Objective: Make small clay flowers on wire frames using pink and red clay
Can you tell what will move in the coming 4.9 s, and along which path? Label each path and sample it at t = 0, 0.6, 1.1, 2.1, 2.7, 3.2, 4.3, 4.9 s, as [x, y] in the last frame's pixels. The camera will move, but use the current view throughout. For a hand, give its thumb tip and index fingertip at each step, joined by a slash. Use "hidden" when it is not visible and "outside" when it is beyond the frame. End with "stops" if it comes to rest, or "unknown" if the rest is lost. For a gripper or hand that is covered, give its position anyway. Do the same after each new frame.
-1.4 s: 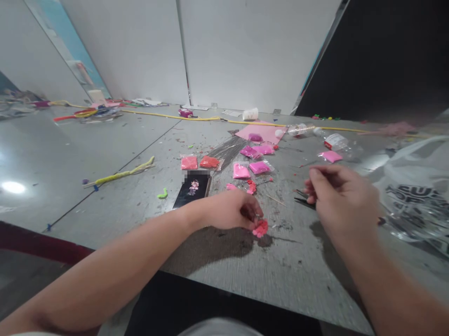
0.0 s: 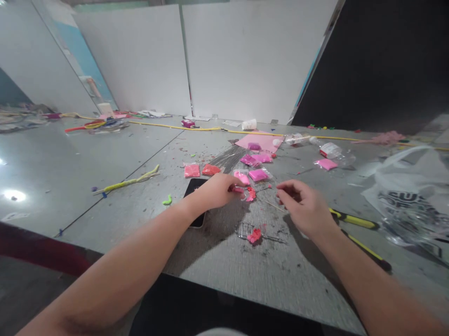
red clay packet: [210, 170] [210, 170] [210, 170] [223, 168] [223, 172] [224, 177] [221, 158] [223, 158]
small pink clay lump: [239, 189] [232, 189] [224, 197] stops
left hand: [240, 194]/[242, 191] [234, 192]/[229, 195] [231, 189]/[230, 185] [229, 160]/[226, 167] [228, 166]/[225, 171] [225, 174]/[223, 179] [221, 152]/[220, 153] [225, 158]/[221, 153]
right hand: [276, 189]/[277, 189] [255, 163]/[258, 160] [215, 164]/[220, 162] [225, 161]/[225, 159] [224, 166]/[224, 165] [219, 173]/[222, 167] [224, 161]/[226, 158] [226, 159]/[226, 157]

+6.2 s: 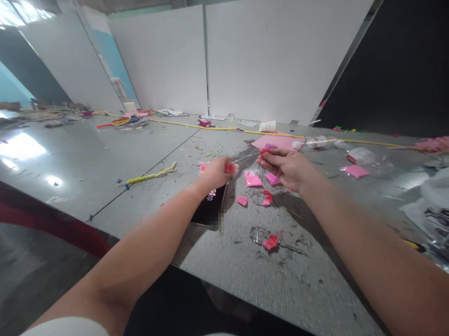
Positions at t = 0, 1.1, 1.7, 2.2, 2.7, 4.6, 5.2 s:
red clay packet: [231, 168] [237, 179] [226, 169] stops
small red clay piece: [265, 151] [270, 156] [258, 163] [259, 164] [260, 161] hidden hidden
left hand: [235, 169]/[232, 163] [239, 184]/[241, 179] [217, 193]/[224, 175] [230, 186]/[217, 176] [228, 187]/[218, 172] unknown
right hand: [266, 146]/[261, 147] [270, 147]/[267, 150] [257, 157]/[255, 158] [256, 157]/[254, 157] [256, 155]/[254, 156] [190, 258]/[206, 157] [214, 245]/[208, 151]

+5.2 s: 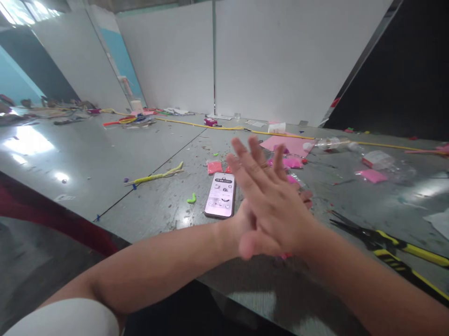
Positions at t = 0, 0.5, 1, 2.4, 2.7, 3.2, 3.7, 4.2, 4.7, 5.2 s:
small red clay piece: hidden hidden [272, 183] [309, 226] [310, 229] [309, 228] [311, 230] hidden hidden hidden
left hand: [269, 168]/[304, 160] [291, 180]/[322, 185] [268, 160]/[268, 178] [318, 228]/[313, 242] [318, 232]/[316, 246] [330, 237]/[306, 242] [327, 242]/[307, 247] [259, 216]/[264, 217] [267, 204]/[267, 204] [273, 197]/[269, 203]
right hand: [239, 262]/[231, 154] [260, 187]/[281, 114] [297, 205]/[304, 211] [316, 234]/[309, 231] [318, 237]/[311, 235] [316, 240]/[312, 239] [329, 233]/[333, 249] [319, 225]/[318, 227] [308, 243]/[312, 254] [267, 255]/[270, 263]

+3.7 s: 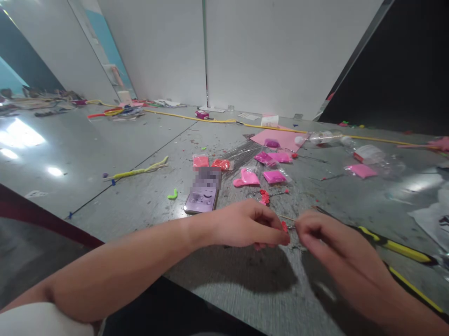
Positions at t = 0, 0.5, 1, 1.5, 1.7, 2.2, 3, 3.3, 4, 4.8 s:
small red clay piece: [285, 229] hidden hidden hidden [244, 188] [247, 191] [251, 195] hidden hidden [273, 218]
left hand: [299, 243]/[280, 247] [238, 213]/[245, 214] [247, 201]/[249, 200] [253, 193]/[250, 200] [257, 196]/[245, 201] [249, 193]/[250, 198] [250, 199]/[249, 201] [255, 193]/[245, 204] [257, 197]/[251, 205] [270, 222]/[272, 218]
right hand: [304, 232]/[308, 249] [295, 224]/[296, 225] [281, 242]/[286, 254] [242, 253]/[245, 262] [250, 257]/[246, 258] [243, 268]/[242, 250] [241, 284]/[239, 257] [241, 274]/[247, 242] [237, 293]/[240, 257] [276, 228]/[273, 222]

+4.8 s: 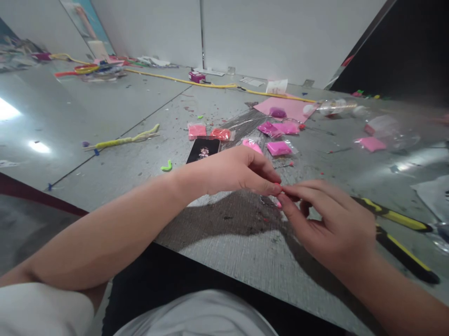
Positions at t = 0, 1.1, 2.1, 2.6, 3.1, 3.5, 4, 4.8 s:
small red clay piece: [281, 188] hidden hidden [301, 195] [294, 192] [292, 194] stops
left hand: [278, 191]/[280, 187] [257, 180]/[260, 179] [290, 188]/[285, 191] [308, 198]/[300, 208] [302, 196]/[288, 206] [295, 197]/[288, 206] [294, 202]/[285, 208] [294, 201]/[279, 208]
right hand: [283, 198]/[281, 192] [301, 182]/[296, 199] unknown

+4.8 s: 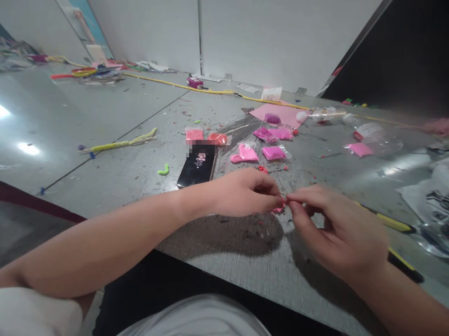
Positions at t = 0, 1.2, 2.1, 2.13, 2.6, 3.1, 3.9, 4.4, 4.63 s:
small red clay piece: [286, 201] [287, 212] [282, 202] [282, 202] [282, 202] [289, 205] hidden hidden hidden
left hand: [287, 205]/[273, 212] [287, 212]/[281, 219] [281, 206]/[275, 213] [281, 206]/[275, 214] [283, 208]/[275, 215] [292, 210]/[277, 215] [294, 205]/[287, 214] [295, 206]/[285, 218] [293, 208]/[284, 218]
right hand: [293, 203]/[286, 203] [289, 214]/[287, 204] [296, 211]/[297, 218] [296, 211]/[298, 217] [302, 212]/[325, 225] unknown

